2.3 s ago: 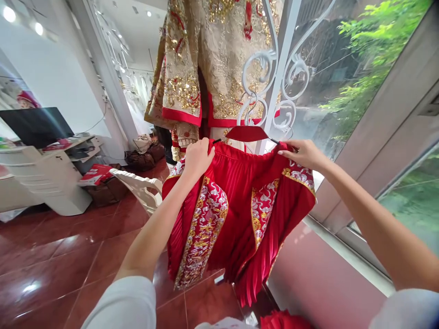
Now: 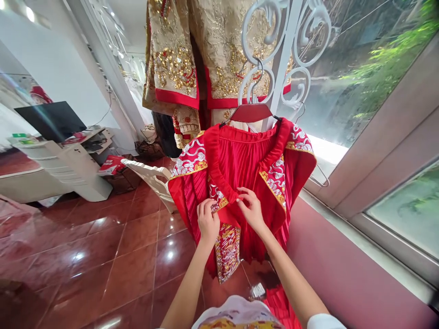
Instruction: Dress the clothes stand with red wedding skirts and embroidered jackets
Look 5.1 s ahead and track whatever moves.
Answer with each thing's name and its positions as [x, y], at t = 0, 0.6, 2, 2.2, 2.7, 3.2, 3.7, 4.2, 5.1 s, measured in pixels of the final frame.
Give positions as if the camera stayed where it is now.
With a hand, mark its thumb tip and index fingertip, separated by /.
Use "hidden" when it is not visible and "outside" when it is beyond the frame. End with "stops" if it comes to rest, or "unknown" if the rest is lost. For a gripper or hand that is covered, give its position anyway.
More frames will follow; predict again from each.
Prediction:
left hand: [211, 210]/[217, 202] [207, 210]/[212, 201] [248, 222]/[251, 224] [249, 223]/[251, 225] [247, 226]/[249, 229] [246, 222]/[249, 223] [245, 228]/[247, 231] [242, 224]/[245, 226] [249, 220]/[249, 218]
right hand: [238, 202]/[234, 201] [246, 242]/[234, 231] [254, 220]/[252, 218] [254, 220]/[251, 220] [250, 221]/[253, 224] [249, 212]/[250, 215] [245, 218]/[245, 224] [244, 215]/[245, 219] [251, 199]/[250, 204]

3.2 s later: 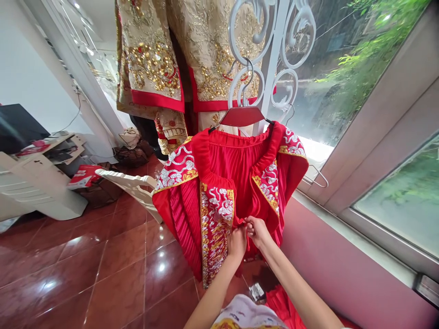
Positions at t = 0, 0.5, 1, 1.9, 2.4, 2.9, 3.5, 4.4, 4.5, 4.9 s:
left hand: [243, 229]/[245, 230] [242, 236]/[244, 238] [239, 231]/[241, 233] [246, 227]/[246, 225] [244, 217]/[246, 221] [249, 221]/[251, 220] [236, 193]/[234, 192] [255, 229]/[255, 231] [249, 224]/[252, 226] [248, 213]/[249, 208]
right hand: [246, 220]/[248, 223] [242, 227]/[243, 233] [241, 223]/[243, 228] [248, 206]/[247, 211] [245, 187]/[246, 190] [249, 192]/[247, 202] [242, 192]/[240, 196] [255, 219]/[258, 218] [256, 220]/[259, 219] [258, 221]/[260, 222]

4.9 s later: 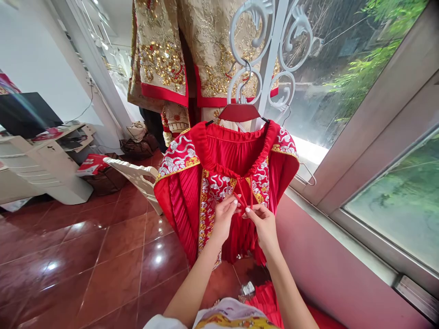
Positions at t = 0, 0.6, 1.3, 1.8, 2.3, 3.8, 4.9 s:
left hand: [238, 201]/[240, 198] [237, 202]/[242, 197] [229, 208]/[230, 206] [201, 217]/[202, 219] [203, 211]/[196, 210] [214, 192]/[209, 199] [211, 157]/[217, 160]
right hand: [246, 208]/[249, 210] [240, 211]/[244, 214] [244, 209]/[245, 210] [240, 209]/[241, 211] [253, 199]/[250, 190] [251, 173]/[252, 178] [268, 143]/[261, 146]

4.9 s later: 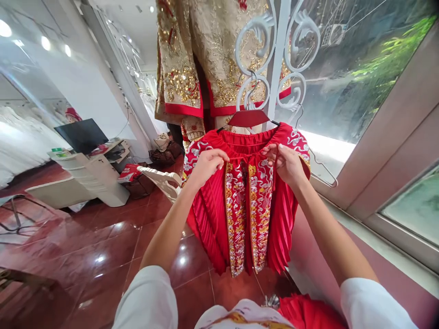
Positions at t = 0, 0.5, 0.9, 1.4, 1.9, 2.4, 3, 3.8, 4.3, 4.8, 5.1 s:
red pleated embroidered skirt: [244, 197] [247, 196] [249, 195] [248, 199] [246, 200] [248, 200] [246, 201] [245, 196] [245, 199] [251, 202] [250, 204]
left hand: [223, 161]/[228, 163] [248, 149]/[245, 150] [254, 158]/[254, 159] [253, 162]/[254, 163] [246, 156]/[243, 160] [245, 157]/[242, 157] [244, 158]/[239, 159] [220, 150]/[223, 139] [209, 130]/[211, 130] [213, 127]/[213, 137] [212, 136]/[211, 137]
right hand: [277, 144]/[271, 148] [261, 152]/[254, 156] [257, 157]/[249, 156] [257, 158]/[254, 161] [266, 155]/[269, 154] [264, 156]/[260, 159] [271, 151]/[277, 157] [282, 143]/[281, 131] [287, 131]/[288, 129] [293, 121]/[296, 131] [298, 130]/[299, 127]

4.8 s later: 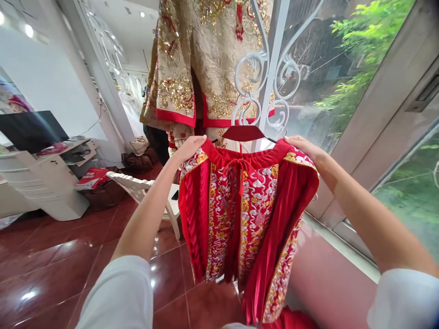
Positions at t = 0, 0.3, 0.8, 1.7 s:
red pleated embroidered skirt: [244, 215] [242, 217] [239, 208] [232, 210]
left hand: [209, 139]/[207, 148] [206, 147]/[204, 147] [214, 158]/[201, 148] [225, 164]/[225, 163]
right hand: [283, 140]/[284, 149] [286, 149]/[286, 146] [288, 148]/[289, 158] [269, 163]/[268, 162]

